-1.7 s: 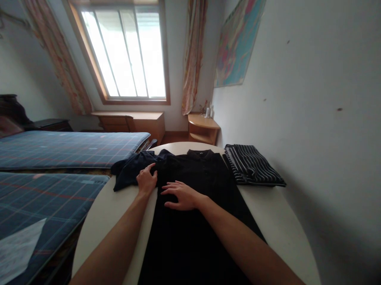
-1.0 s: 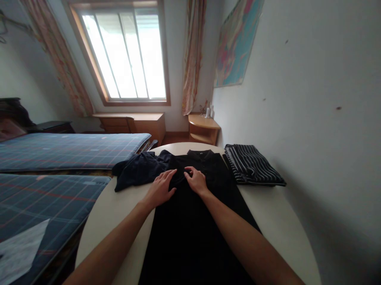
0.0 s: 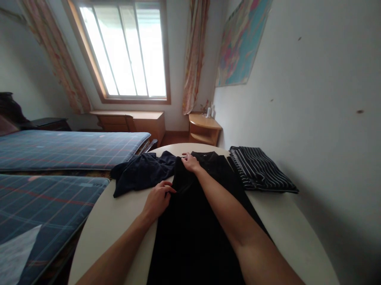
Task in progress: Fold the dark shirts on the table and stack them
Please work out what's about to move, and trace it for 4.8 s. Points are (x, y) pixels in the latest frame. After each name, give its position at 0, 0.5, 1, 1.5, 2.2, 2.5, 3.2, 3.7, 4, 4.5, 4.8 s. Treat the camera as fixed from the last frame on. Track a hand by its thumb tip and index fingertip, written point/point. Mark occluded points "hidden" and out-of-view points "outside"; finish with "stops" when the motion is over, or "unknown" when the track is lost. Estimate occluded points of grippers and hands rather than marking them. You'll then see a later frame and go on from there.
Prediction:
black polo shirt: (202, 218) (201, 215) (203, 218) (202, 219) (210, 220) (216, 221) (222, 223) (208, 215) (209, 215) (211, 214) (212, 213)
left hand: (167, 194)/(176, 193) (168, 191)/(170, 194) (167, 188)/(165, 189) (171, 189)/(168, 187) (191, 189)/(191, 187) (210, 192)/(210, 188) (213, 204)/(208, 188) (202, 189)/(199, 177) (193, 218)/(187, 214) (193, 262)/(202, 236) outside
right hand: (182, 159)/(182, 155) (178, 160)/(176, 157) (172, 171)/(176, 165) (169, 169)/(177, 162) (186, 168)/(182, 159) (200, 168)/(196, 158) (208, 187)/(206, 178) (201, 177)/(201, 170) (205, 178)/(206, 178) (203, 178)/(205, 177) (204, 178)/(203, 176)

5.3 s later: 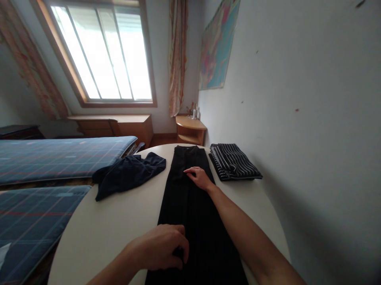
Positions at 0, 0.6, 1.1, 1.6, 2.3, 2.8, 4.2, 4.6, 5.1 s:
left hand: (179, 270)/(188, 265) (189, 271)/(195, 269) (192, 272)/(203, 267) (196, 283)/(206, 224) (191, 216)/(196, 195) (190, 221)/(196, 195) (191, 220)/(197, 198) (191, 212)/(191, 190) (186, 186)/(186, 174)
right hand: (188, 173)/(184, 172) (188, 172)/(185, 171) (189, 172)/(185, 172) (188, 175)/(188, 168) (185, 170)/(189, 172) (182, 158)/(183, 160) (190, 166)/(184, 166) (192, 193)/(192, 180) (186, 175)/(189, 166)

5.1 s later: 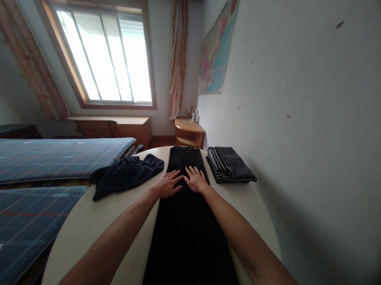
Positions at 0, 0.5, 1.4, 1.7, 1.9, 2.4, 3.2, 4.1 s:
left hand: (182, 188)/(184, 176) (187, 209)/(186, 192) (183, 226)/(189, 225) (184, 225)/(189, 225) (183, 225)/(189, 212) (185, 220)/(187, 201) (194, 273)/(201, 261) (193, 262)/(204, 265)
right hand: (183, 177)/(186, 168) (185, 182)/(188, 174) (193, 213)/(188, 212) (194, 215)/(189, 215) (191, 215)/(185, 199) (185, 202)/(186, 187) (192, 198)/(189, 192) (192, 200)/(188, 192)

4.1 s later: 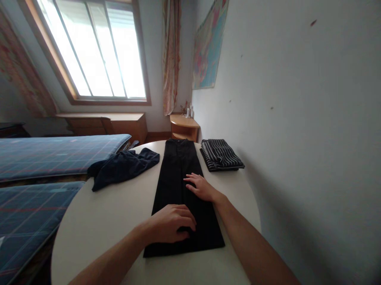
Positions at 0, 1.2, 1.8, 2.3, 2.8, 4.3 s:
left hand: (187, 234)/(196, 235) (184, 249)/(191, 249) (175, 215)/(181, 198) (177, 217)/(182, 195) (178, 215)/(181, 191) (179, 209)/(180, 190)
right hand: (186, 186)/(183, 180) (189, 181)/(190, 173) (184, 192)/(179, 184) (185, 193)/(183, 194) (185, 195)/(181, 195) (187, 233)/(186, 228)

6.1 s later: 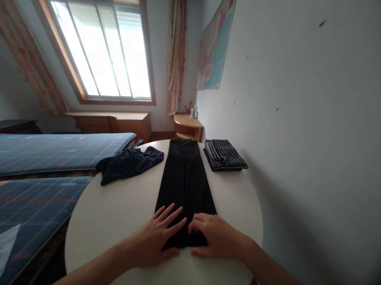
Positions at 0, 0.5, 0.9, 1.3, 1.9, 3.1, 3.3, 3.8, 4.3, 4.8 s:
black polo shirt: (186, 189) (186, 190) (186, 188) (186, 185) (186, 188) (185, 187) (186, 199) (186, 193) (185, 208) (185, 205)
left hand: (176, 250)/(189, 220) (174, 240)/(177, 239) (174, 230)/(181, 228) (166, 229)/(179, 214) (158, 232)/(174, 233) (172, 186)/(173, 182) (171, 201)/(172, 197) (171, 180)/(174, 178) (170, 197)/(171, 195) (169, 184)/(170, 181)
right hand: (194, 256)/(190, 235) (188, 248)/(190, 238) (191, 237)/(189, 233) (191, 220)/(184, 213) (212, 234)/(199, 235) (196, 186)/(194, 183) (198, 200)/(195, 197) (197, 180)/(195, 178) (197, 195)/(195, 193) (197, 181)/(195, 177)

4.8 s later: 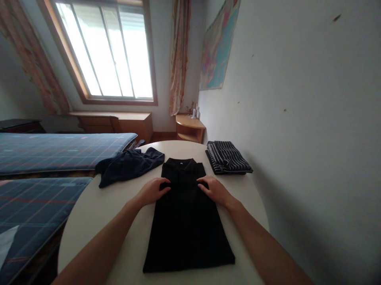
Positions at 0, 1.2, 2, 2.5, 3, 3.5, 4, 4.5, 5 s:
black polo shirt: (186, 211) (185, 226) (184, 227) (185, 223) (185, 216) (185, 218) (176, 216) (174, 212) (176, 207)
left hand: (169, 188)/(171, 184) (171, 197)/(168, 194) (170, 188)/(171, 187) (169, 175)/(171, 173) (166, 170)/(167, 166) (188, 207)/(187, 189) (181, 213)/(191, 199) (188, 232)/(199, 207) (192, 221)/(191, 193)
right hand: (199, 185)/(197, 181) (199, 198)/(197, 194) (199, 189)/(197, 187) (196, 174)/(191, 170) (197, 169)/(194, 163) (194, 176)/(192, 172) (198, 179)/(201, 174) (204, 183)/(205, 177) (185, 184)/(189, 174)

